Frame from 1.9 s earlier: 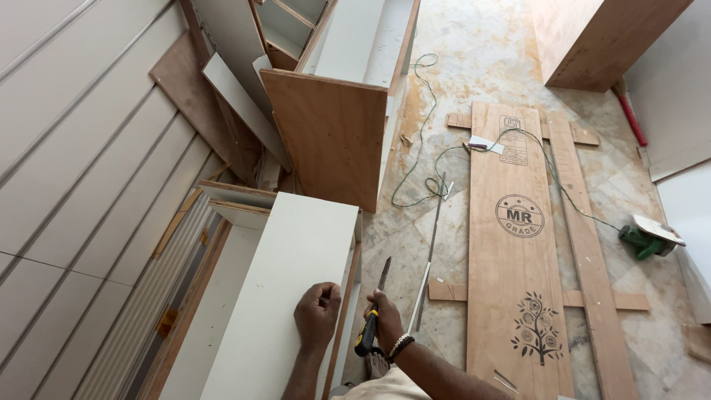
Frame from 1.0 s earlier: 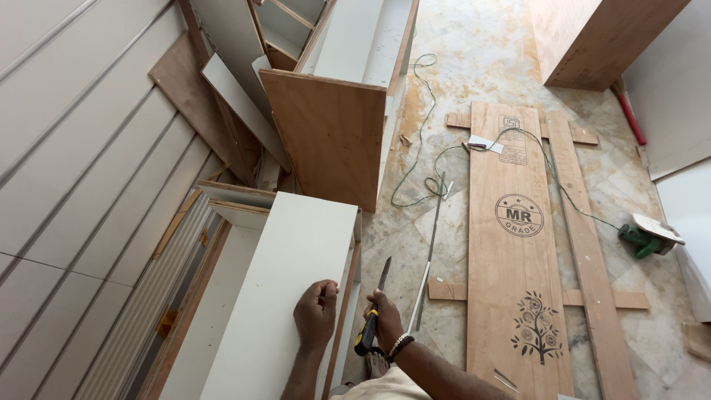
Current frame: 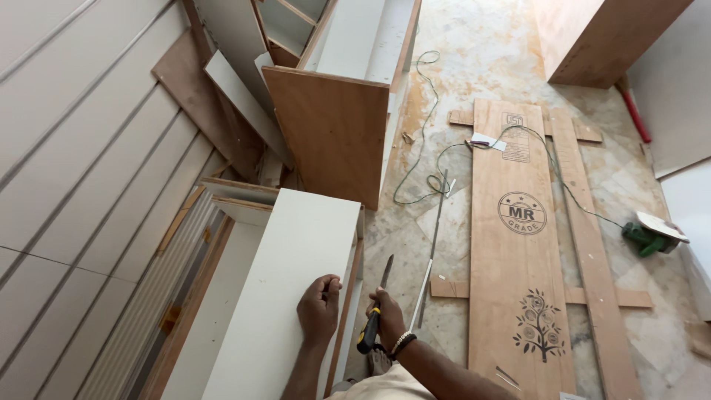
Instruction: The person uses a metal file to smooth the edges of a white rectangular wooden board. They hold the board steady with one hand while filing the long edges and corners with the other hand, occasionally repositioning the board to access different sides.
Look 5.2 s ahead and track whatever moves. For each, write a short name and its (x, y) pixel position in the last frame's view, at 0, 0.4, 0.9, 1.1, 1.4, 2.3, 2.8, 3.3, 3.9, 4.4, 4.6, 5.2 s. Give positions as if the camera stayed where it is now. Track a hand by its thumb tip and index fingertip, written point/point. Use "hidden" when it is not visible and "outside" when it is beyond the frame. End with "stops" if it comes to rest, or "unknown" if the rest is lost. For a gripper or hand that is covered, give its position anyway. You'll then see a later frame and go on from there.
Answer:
left hand: (334, 279)/(335, 280) (334, 279)/(336, 286) (340, 283)/(337, 282) (337, 281)/(337, 281) (333, 281)/(336, 285) (336, 282)/(338, 280) (339, 283)/(338, 289) (343, 284)/(339, 285) (339, 284)/(338, 282) (347, 287)/(340, 291) (341, 284)/(338, 287) (334, 283)/(337, 295)

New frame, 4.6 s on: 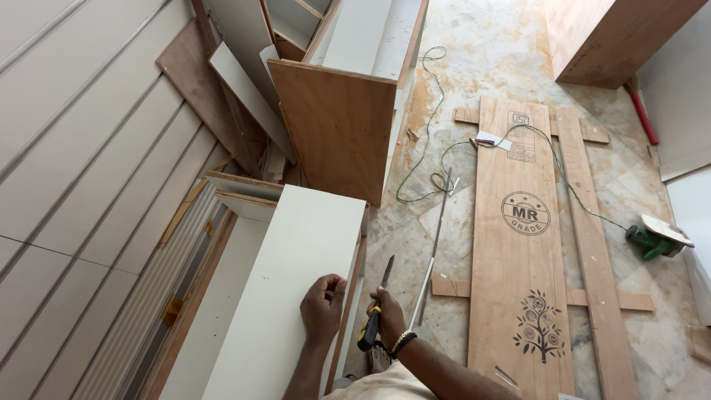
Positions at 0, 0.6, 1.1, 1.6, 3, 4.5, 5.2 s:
metal file with black and yellow handle: (378, 302) (378, 302) (378, 303) (389, 288) (385, 231) (383, 246) (383, 250)
left hand: (344, 279)/(340, 282) (337, 278)/(339, 290) (345, 280)/(342, 279) (328, 273)/(335, 286) (372, 235)/(366, 221) (381, 231)/(375, 219) (381, 233)/(379, 222)
right hand: (381, 287)/(370, 295) (381, 287)/(370, 295) (381, 287)/(371, 296) (393, 274)/(384, 280) (399, 216)/(400, 219) (397, 238)/(385, 246) (396, 243)/(383, 251)

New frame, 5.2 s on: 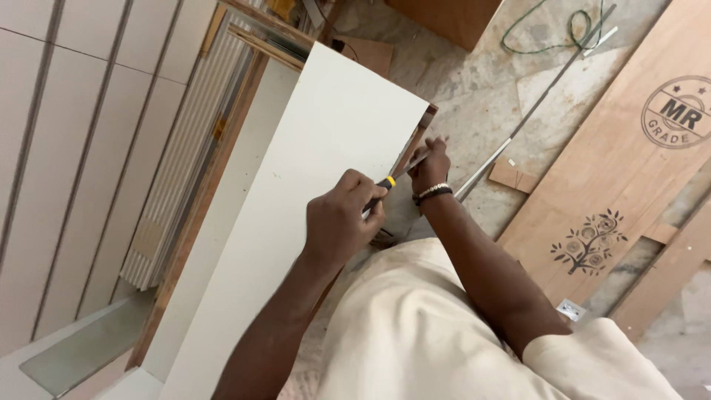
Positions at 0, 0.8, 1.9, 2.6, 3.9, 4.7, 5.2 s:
metal file with black and yellow handle: (403, 172) (437, 177) (518, 101) (343, 146) (325, 162) (288, 132) (300, 202)
left hand: (379, 202)/(379, 192) (380, 234)/(376, 211) (350, 193)/(335, 173) (339, 215)/(354, 213) (355, 204)/(362, 190) (283, 189)/(299, 169) (304, 197)/(321, 183)
right hand: (441, 137)/(424, 137) (469, 144)/(462, 146) (513, 107)/(502, 105) (323, 179)/(307, 183) (283, 181)/(279, 197) (277, 82)/(249, 93) (283, 167)/(269, 180)

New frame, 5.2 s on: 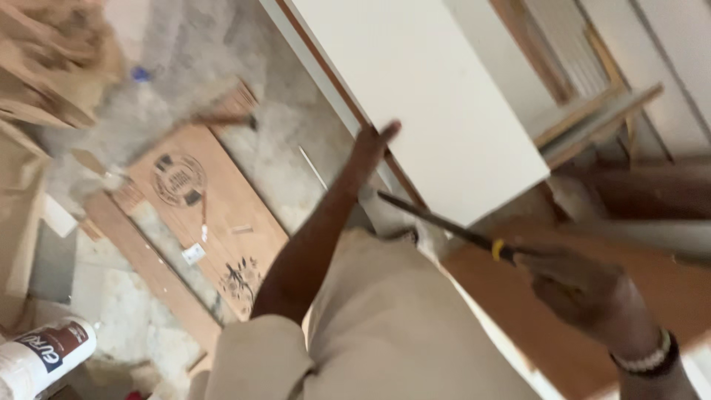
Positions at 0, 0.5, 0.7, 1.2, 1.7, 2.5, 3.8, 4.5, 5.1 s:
metal file with black and yellow handle: (478, 240) (447, 208) (418, 214) (417, 214) (417, 212) (414, 211) (418, 205) (394, 206) (472, 163)
left hand: (399, 125)/(396, 137) (340, 154)/(356, 176) (329, 157)/(345, 179) (321, 161)/(340, 175) (326, 164)/(345, 180) (319, 168)/(341, 181) (310, 162)/(335, 171) (297, 166)/(321, 172) (366, 149)/(365, 151)
right hand: (536, 278)/(528, 253) (489, 246)/(487, 239) (458, 248)/(453, 237) (449, 241)/(447, 241) (439, 248)/(444, 251) (449, 248)/(450, 246) (489, 254)/(489, 246) (469, 252)/(470, 255) (483, 235)/(479, 221)

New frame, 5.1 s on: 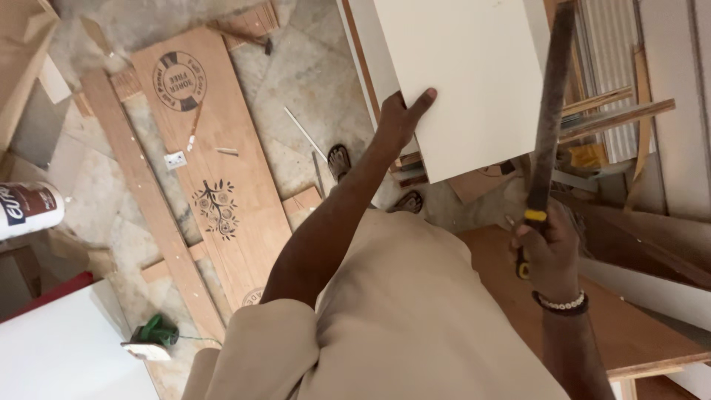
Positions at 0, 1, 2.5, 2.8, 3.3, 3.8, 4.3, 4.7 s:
metal file with black and yellow handle: (545, 150) (562, 145) (501, 148) (475, 123) (447, 126) (451, 138) (444, 158) (495, 213)
left hand: (431, 92)/(423, 94) (478, 181)/(448, 197) (418, 8)/(425, 43) (387, 37)/(403, 61) (368, 46)/(385, 75) (371, 56)/(388, 84) (391, 83)/(389, 108) (512, 112)/(484, 136)
right hand: (520, 227)/(521, 211) (520, 216)/(527, 188) (544, 213)/(543, 177) (524, 189)/(514, 141) (497, 157)/(486, 133) (497, 159)/(491, 135) (490, 187)/(483, 171) (521, 245)/(515, 238)

